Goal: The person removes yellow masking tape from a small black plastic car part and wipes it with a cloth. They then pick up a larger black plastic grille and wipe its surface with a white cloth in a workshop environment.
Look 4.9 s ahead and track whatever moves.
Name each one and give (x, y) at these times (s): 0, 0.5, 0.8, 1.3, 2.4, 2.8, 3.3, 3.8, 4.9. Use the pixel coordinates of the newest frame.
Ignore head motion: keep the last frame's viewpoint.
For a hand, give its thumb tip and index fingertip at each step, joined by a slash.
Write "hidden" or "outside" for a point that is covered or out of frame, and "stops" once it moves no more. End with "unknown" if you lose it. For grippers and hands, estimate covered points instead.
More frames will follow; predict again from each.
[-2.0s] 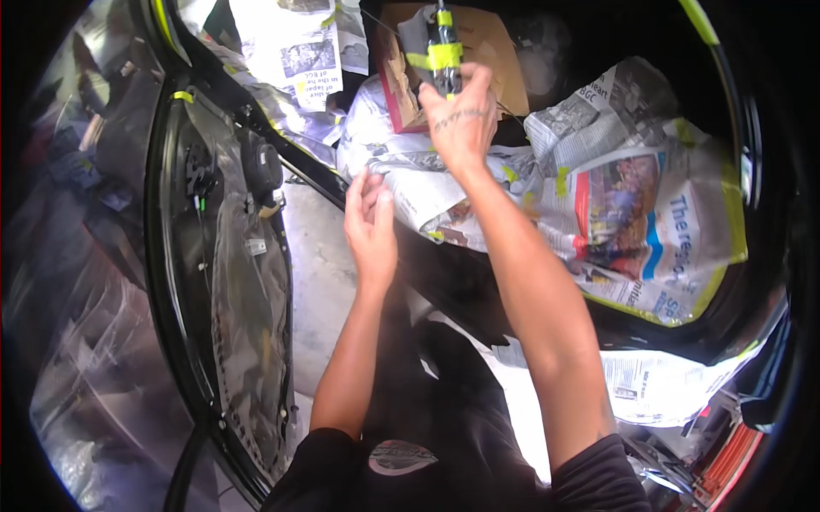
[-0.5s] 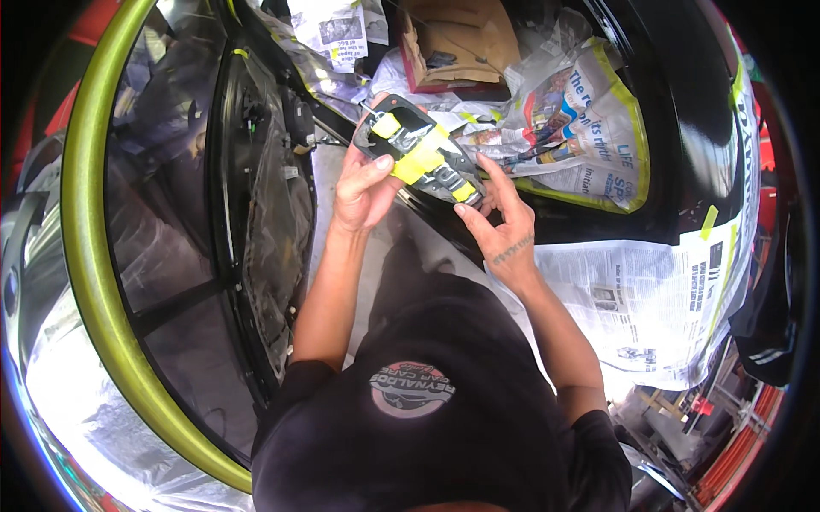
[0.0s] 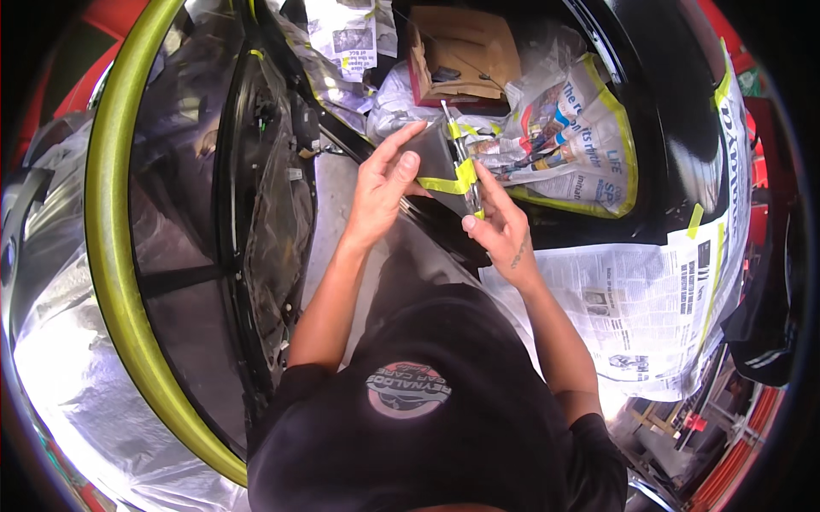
black shark-fin antenna cover: (438, 160) (445, 169) (442, 173) (448, 170) (456, 173) (452, 176) (443, 175) (436, 185) (433, 193)
metal bracket with yellow tape tabs: (463, 160) hidden hidden hidden hidden hidden hidden (445, 175) (438, 174)
long strip of yellow masking tape: (448, 182) (448, 179) (443, 177) (451, 179) (465, 206) (462, 213) (467, 197) (448, 181) (440, 188)
left hand: (420, 157)/(418, 124) (406, 166)/(401, 126) (396, 164)/(402, 126) (413, 159)/(407, 130) (433, 176)/(422, 154) (420, 173)/(415, 164) (404, 171)/(404, 146) (398, 191)/(404, 131) (407, 178)/(405, 146)
right hand: (466, 221)/(476, 167) (488, 202)/(451, 189) (487, 197)/(445, 195) (493, 185)/(449, 192) (501, 193)/(463, 184) (498, 198)/(465, 187) (490, 196)/(464, 180) (477, 216)/(479, 181) (472, 208)/(479, 176)

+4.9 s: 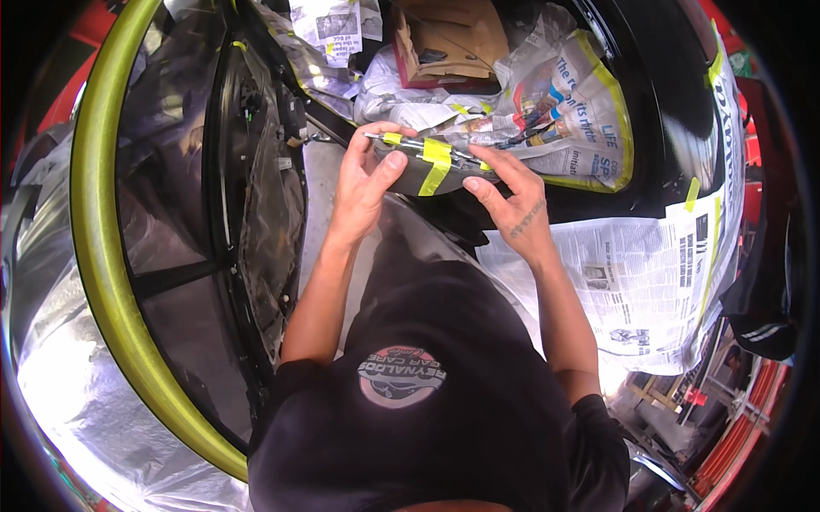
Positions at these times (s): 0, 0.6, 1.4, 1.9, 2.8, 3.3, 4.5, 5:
black shark-fin antenna cover: (429, 172) (410, 166) (440, 203) (425, 211) (346, 112) (392, 123) (412, 162) (407, 182)
metal bracket with yellow tape tabs: (433, 152) (416, 151) (443, 202) (426, 214) hidden hidden (412, 151) (409, 171)
long strip of yellow masking tape: (436, 166) (434, 158) (462, 168) (462, 165) (337, 133) (383, 132) (488, 151) (488, 175)
left hand: (403, 158)/(398, 126) (420, 173)/(399, 123) (407, 214)/(417, 150) (368, 215)/(386, 159) (304, 121)/(341, 110) (338, 112)/(373, 104) (395, 158)/(370, 136) (394, 174)/(374, 154)
right hand: (469, 186)/(474, 153) (449, 189)/(449, 177) (486, 152)/(477, 154) (495, 148)/(488, 151) (477, 188)/(470, 184) (421, 155)/(421, 156) (495, 134)/(483, 147) (493, 162)/(485, 178)

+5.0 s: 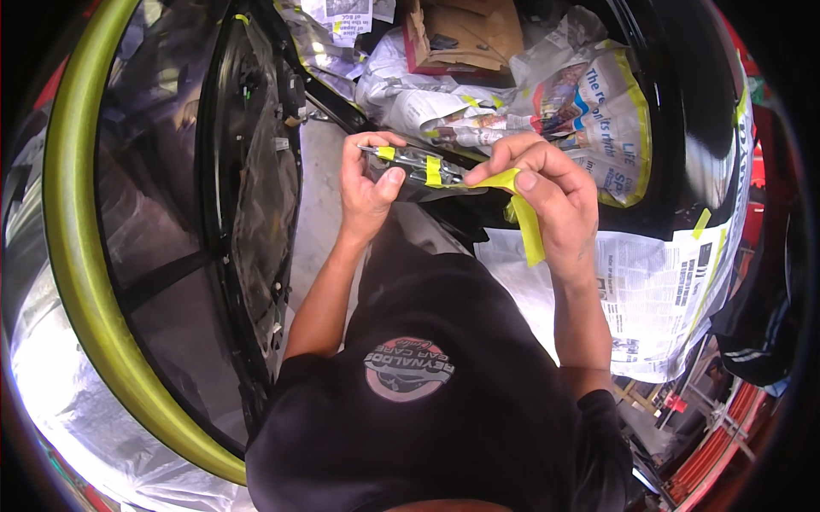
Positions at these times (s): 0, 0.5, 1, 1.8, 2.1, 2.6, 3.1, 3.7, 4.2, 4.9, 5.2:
black shark-fin antenna cover: (418, 178) (437, 215) (439, 214) (439, 261) (447, 268) (466, 280) (459, 276) (445, 270) (433, 239) (452, 223) (450, 197)
metal bracket with yellow tape tabs: (420, 166) (442, 205) (472, 157) (506, 178) (502, 169) (476, 193) (490, 201) (493, 190) (490, 192) (485, 176) (463, 141)
long strip of yellow masking tape: (512, 187) (494, 167) (526, 148) (553, 135) (555, 142) (545, 158) (539, 164) (544, 158) (543, 152) (523, 143) (487, 161)
left hand: (405, 170)/(383, 145) (404, 203)/(413, 165) (409, 216)/(418, 158) (398, 268)/(425, 182) (407, 278)/(453, 221) (443, 303)/(477, 264) (433, 301)/(467, 260) (426, 241)/(431, 235) (425, 190)/(432, 167) (450, 192)/(447, 191) (420, 165)/(425, 166)
right hand: (520, 174)/(508, 189) (540, 144)/(518, 150) (540, 139)/(538, 113) (570, 145)/(567, 102) (564, 156)/(562, 110) (557, 179)/(557, 121) (549, 188)/(551, 129) (549, 184)/(555, 129) (551, 173)/(550, 122) (526, 159)/(525, 133) (517, 208)/(516, 205)

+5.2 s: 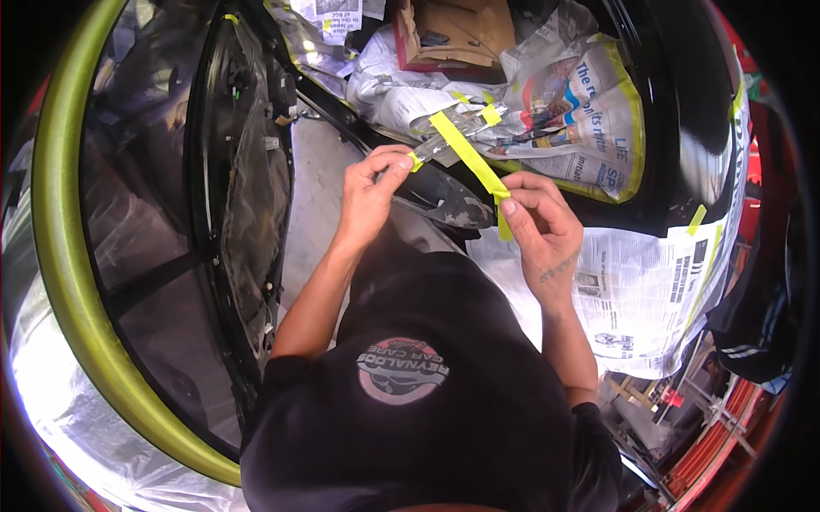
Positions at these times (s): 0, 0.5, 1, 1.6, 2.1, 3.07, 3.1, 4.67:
black shark-fin antenna cover: (438, 195) (434, 220) (412, 239) (412, 237) (415, 215) (354, 215) (356, 213) (380, 331)
metal bracket with yellow tape tabs: (452, 137) (453, 157) (469, 220) (467, 220) (456, 169) outside outside hidden
long strip of yellow masking tape: (471, 157) (461, 176) (468, 189) (473, 170) (452, 172) outside outside hidden
black car door with yellow-taped edge: (187, 237) (187, 237) (187, 237) (187, 237) (187, 237) (187, 237) (187, 237) (252, 199)
left hand: (408, 163)/(413, 164) (402, 178)/(412, 180) (418, 207)/(418, 209) (420, 207)/(418, 206) (403, 176)/(405, 180) (332, 188)/(340, 187) (333, 186)/(341, 185) (302, 366)/(291, 361)
right hand: (505, 205)/(504, 202) (494, 205)/(493, 204) (482, 148)/(468, 130) (496, 135)/(491, 116) (463, 223)/(450, 217) (432, 55)/(421, 53) (420, 63)/(408, 60) (377, 346)/(372, 309)

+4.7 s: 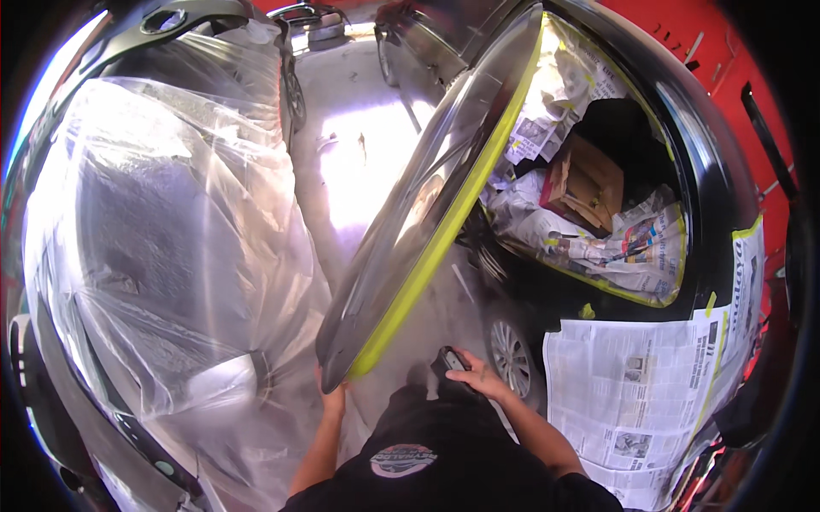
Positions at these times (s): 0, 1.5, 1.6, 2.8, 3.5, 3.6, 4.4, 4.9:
black shark-fin antenna cover: (454, 367) (511, 432) (512, 432) (524, 498) outside outside outside outside
black car door with yellow-taped edge: (429, 211) (547, 233) (558, 235) (611, 242) (611, 242) (611, 242) hidden hidden
left hand: (342, 369)/(330, 361) (460, 363)/(447, 362) (475, 365)/(462, 363) (495, 433)/(500, 427) (528, 491)/(526, 490) (540, 500)/(537, 498) outside outside
right hand: (450, 374)/(453, 350) (508, 435)/(518, 409) (508, 435)/(520, 410) (524, 499)/(540, 486) outside outside outside outside

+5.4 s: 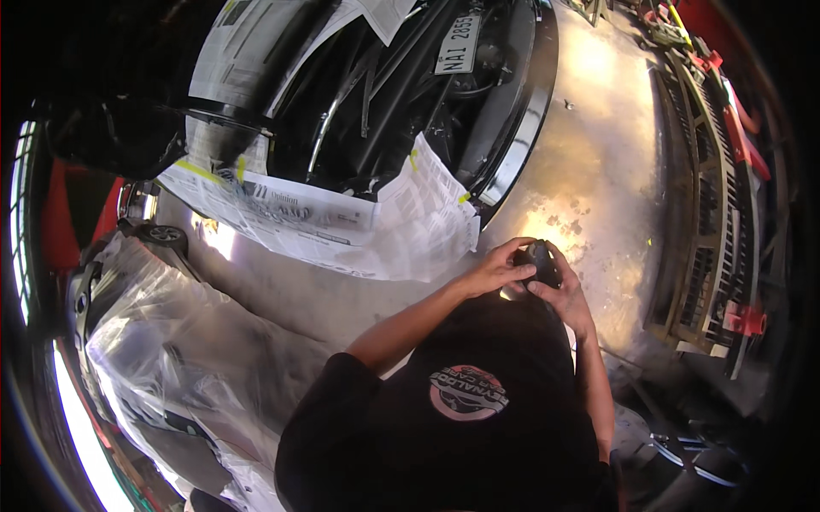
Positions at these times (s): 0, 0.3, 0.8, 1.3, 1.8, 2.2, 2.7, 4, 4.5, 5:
black shark-fin antenna cover: (537, 266) (533, 249) (551, 248) (546, 251) (524, 268) (507, 261) (502, 257) (526, 249) hidden hidden
left hand: (532, 267)/(535, 241) (529, 250)/(525, 224) (543, 246)/(527, 226) (544, 248)/(524, 222) (526, 267)/(503, 242) (510, 261)/(502, 239) (502, 255)/(494, 235) (528, 250)/(518, 232) (501, 275)/(506, 266) (491, 281)/(495, 272)
right hand: (530, 286)/(544, 243) (535, 275)/(540, 228) (570, 271)/(559, 239) (574, 272)/(559, 253) (551, 282)/(534, 255) (528, 276)/(518, 258) (522, 275)/(508, 250) (537, 246)/(533, 245) (452, 171)/(448, 174) (423, 183)/(422, 186)

